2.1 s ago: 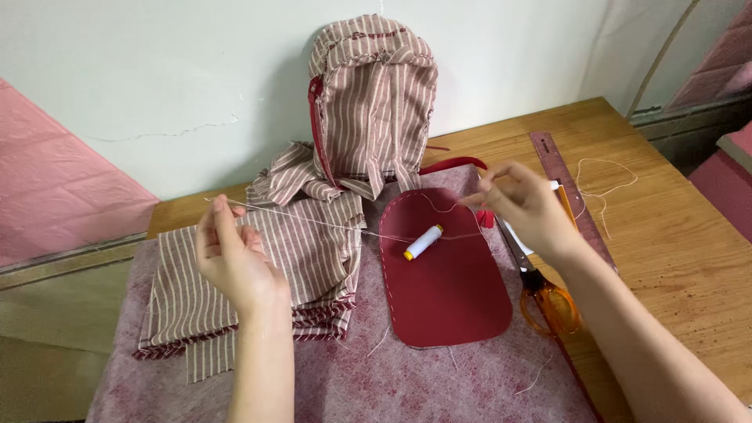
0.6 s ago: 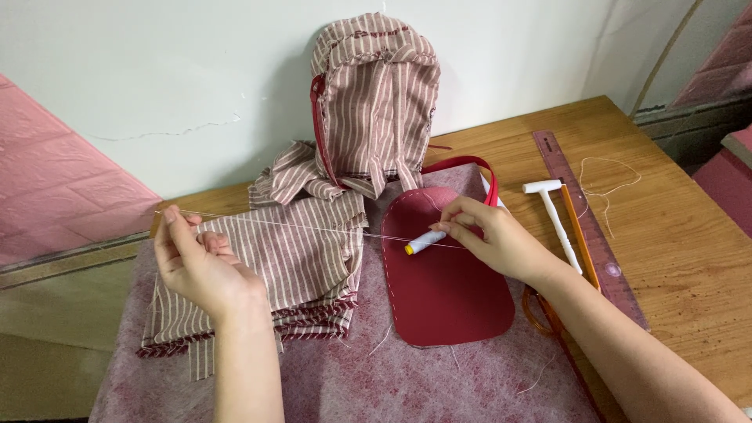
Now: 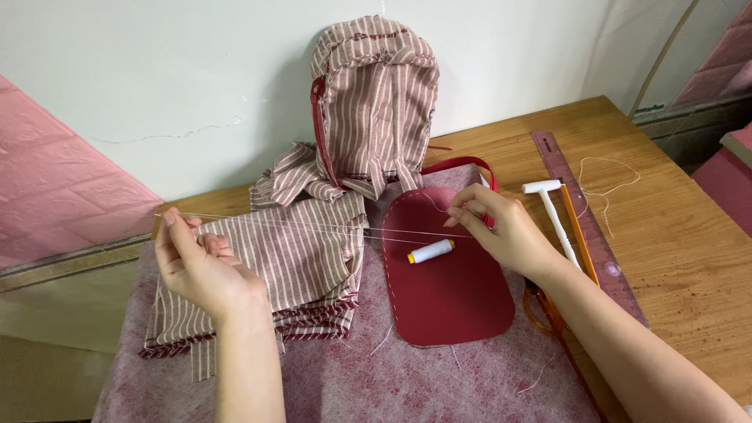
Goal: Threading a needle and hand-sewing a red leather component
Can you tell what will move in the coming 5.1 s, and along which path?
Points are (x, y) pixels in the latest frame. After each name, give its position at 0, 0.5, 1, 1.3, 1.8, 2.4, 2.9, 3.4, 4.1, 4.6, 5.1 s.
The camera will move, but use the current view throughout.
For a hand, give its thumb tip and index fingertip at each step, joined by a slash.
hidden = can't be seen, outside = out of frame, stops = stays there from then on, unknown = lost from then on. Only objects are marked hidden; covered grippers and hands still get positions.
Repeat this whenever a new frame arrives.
white thread spool with yellow ends: (431, 251) (438, 265) (440, 270) (440, 272) (445, 283) (450, 297) (450, 297) (450, 297) (450, 297) (450, 297) (445, 303)
sewing needle: (166, 215) (162, 216) (161, 217) (161, 217) (158, 216) (157, 218) (162, 218) (207, 210) (188, 213) (153, 223) (144, 228)
length of white thread: (323, 227) (327, 224) (330, 221) (331, 221) (331, 218) (332, 218) (332, 220) (350, 245) (336, 242) (324, 239) (320, 239)
left hand: (168, 214)/(170, 211) (164, 216)/(165, 212) (164, 215)/(165, 213) (162, 217)/(163, 212) (162, 217)/(163, 214) (159, 218)/(162, 215) (164, 217)/(166, 213) (204, 206)/(205, 201) (189, 212)/(192, 208) (156, 224)/(157, 218) (148, 229)/(155, 232)
right hand: (450, 212)/(447, 208) (460, 206)/(456, 201) (471, 199)/(467, 195) (470, 197)/(468, 194) (478, 193)/(476, 187) (477, 191)/(475, 185) (476, 191)/(475, 188) (475, 195)/(473, 188) (452, 233)/(450, 222) (451, 241)/(452, 237) (451, 305)/(440, 280)

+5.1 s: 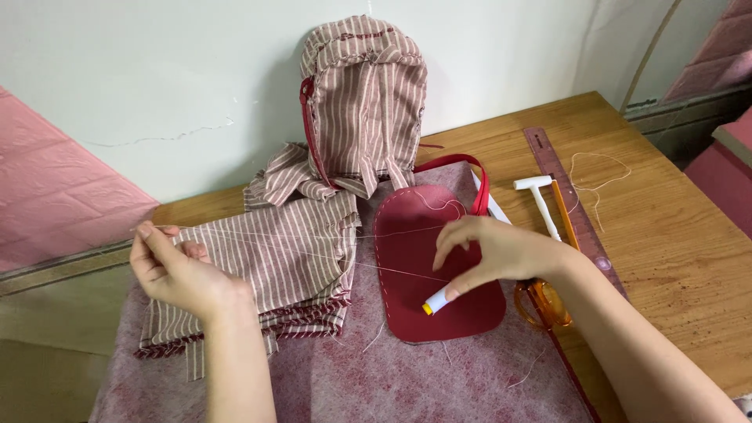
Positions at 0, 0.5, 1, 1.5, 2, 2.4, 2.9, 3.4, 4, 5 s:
white thread spool with yellow ends: (442, 298) (451, 269) (454, 255) (452, 269) (457, 269) (457, 269) (457, 269) (457, 269) (459, 269) (514, 143)
sewing needle: (142, 228) (141, 228) (145, 226) (144, 225) (141, 227) (143, 225) (138, 227) (131, 230) (125, 235) (123, 235)
length of white thread: (317, 237) (320, 241) (321, 240) (320, 243) (320, 242) (320, 242) (324, 231) (320, 241) (317, 243) (320, 198)
left hand: (146, 229)/(153, 232) (146, 230)/(152, 231) (149, 229)/(158, 231) (147, 229)/(156, 232) (146, 230)/(156, 230) (149, 228)/(157, 229) (141, 231)/(153, 232) (135, 233)/(146, 237) (129, 237)/(140, 242) (127, 238)/(138, 243)
right hand: (448, 301)/(438, 277) (458, 281)/(458, 265) (461, 269)/(466, 257) (452, 269)/(452, 250) (442, 220)/(441, 200) (448, 213)/(451, 211) (491, 160)/(490, 166) (490, 168)/(494, 161) (463, 284)/(456, 271) (511, 157)/(509, 148)

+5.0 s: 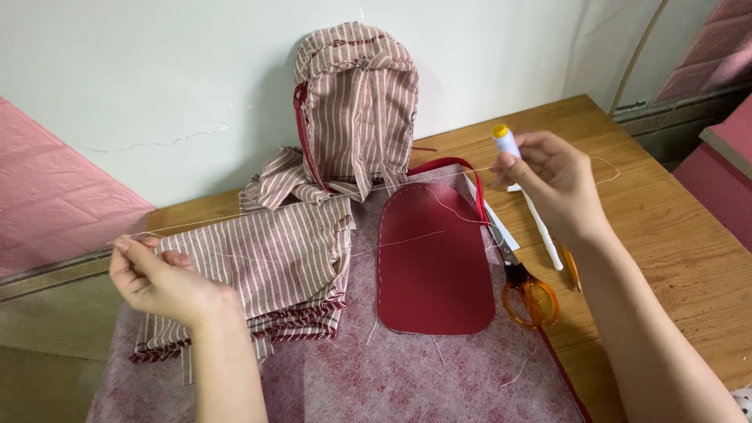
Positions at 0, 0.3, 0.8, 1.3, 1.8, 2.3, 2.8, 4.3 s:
white thread spool with yellow ends: (508, 146) (451, 203) (453, 280) (453, 280) (453, 280) (453, 280) (453, 280) (475, 240)
sewing needle: (120, 240) (114, 245) (111, 247) (110, 245) (111, 246) (112, 247) (105, 251) (97, 255)
length of white thread: (317, 201) (307, 260) (299, 264) (301, 261) (309, 241) (318, 200) (323, 236) (299, 249)
left hand: (124, 243)/(135, 248) (115, 248)/(125, 252) (111, 249)/(126, 253) (111, 250)/(125, 254) (112, 250)/(125, 252) (115, 250)/(125, 255) (109, 253)/(122, 259) (96, 259)/(109, 265)
right hand: (505, 159)/(503, 151) (452, 216)/(445, 203) (438, 242)/(440, 236) (441, 228)/(446, 226) (480, 179)/(475, 186) (522, 148)/(521, 150) (513, 210)/(512, 216) (481, 240)/(474, 243)

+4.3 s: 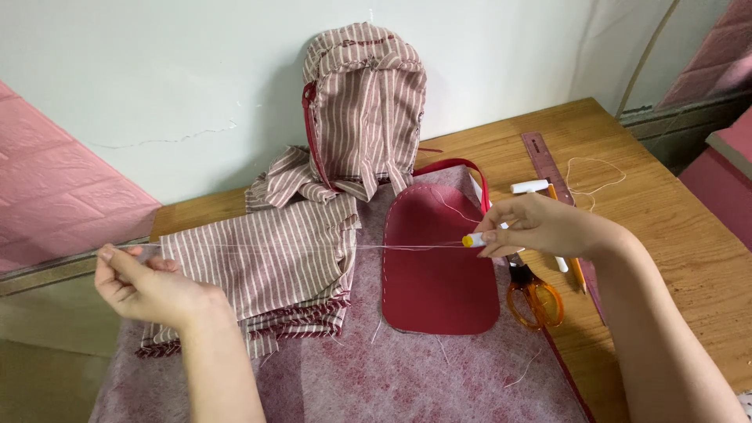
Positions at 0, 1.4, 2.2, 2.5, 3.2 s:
white thread spool with yellow ends: (481, 240) (515, 212) (520, 207) (520, 204) (527, 202)
sewing needle: (107, 248) (74, 270) (70, 272) (71, 271) (66, 275)
length of white thread: (305, 246) (301, 234) stops
left hand: (106, 253)/(118, 258) (74, 274)/(84, 278) (68, 278)/(82, 282) (70, 277)/(82, 280) (64, 280)/(80, 285)
right hand: (487, 240)/(480, 243) (519, 209)/(520, 214) (528, 204)/(525, 206) (521, 200)/(525, 206) (530, 200)/(526, 207)

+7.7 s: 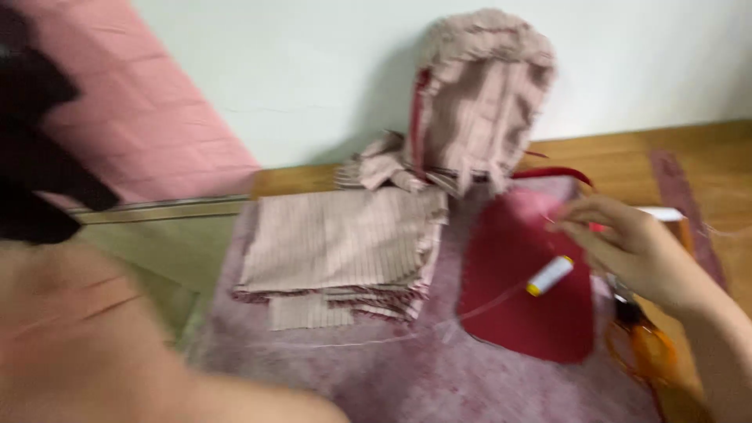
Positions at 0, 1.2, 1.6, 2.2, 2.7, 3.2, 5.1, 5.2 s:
sewing needle: hidden (534, 244) (491, 189) (512, 206) (530, 220) (518, 166) hidden hidden
length of white thread: (388, 340) (481, 304) (512, 276) (466, 285) (512, 286) (511, 255) (455, 278) (448, 293)
left hand: outside (535, 251)/(530, 268) (490, 196)/(492, 207) (483, 247)/(493, 241) (523, 232)/(522, 243) (506, 189)/(528, 202) unknown
right hand: (568, 232)/(555, 227) (523, 271)/(520, 260) (558, 237)/(541, 241) (539, 255)/(525, 228) (538, 266)/(516, 274) (521, 256)/(514, 264) (561, 240)/(546, 215) (569, 243)/(546, 214)

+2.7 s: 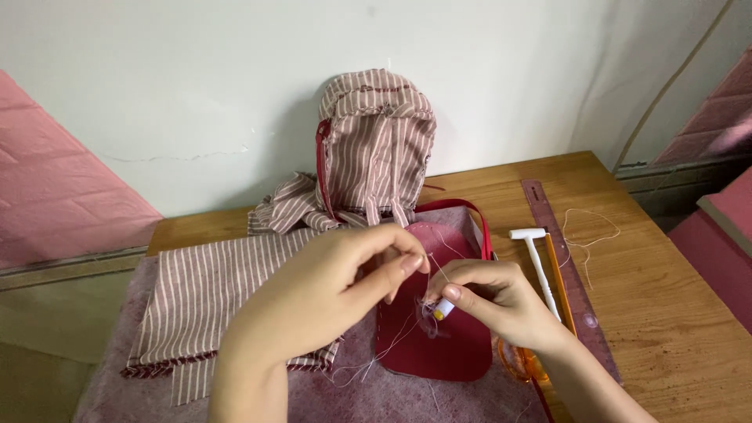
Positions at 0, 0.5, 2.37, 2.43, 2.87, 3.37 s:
sewing needle: (425, 255) (397, 216) hidden hidden (235, 199) (264, 214)
length of white thread: (421, 316) (417, 287) (386, 304) (380, 320) (396, 312) (490, 278)
left hand: (419, 269)/(423, 276) (387, 239)/(411, 247) unknown
right hand: (444, 292)/(428, 301) (434, 281)/(430, 288) (473, 257)/(459, 235) (480, 259)/(459, 234) (531, 230)/(514, 199) (634, 198)/(630, 180)

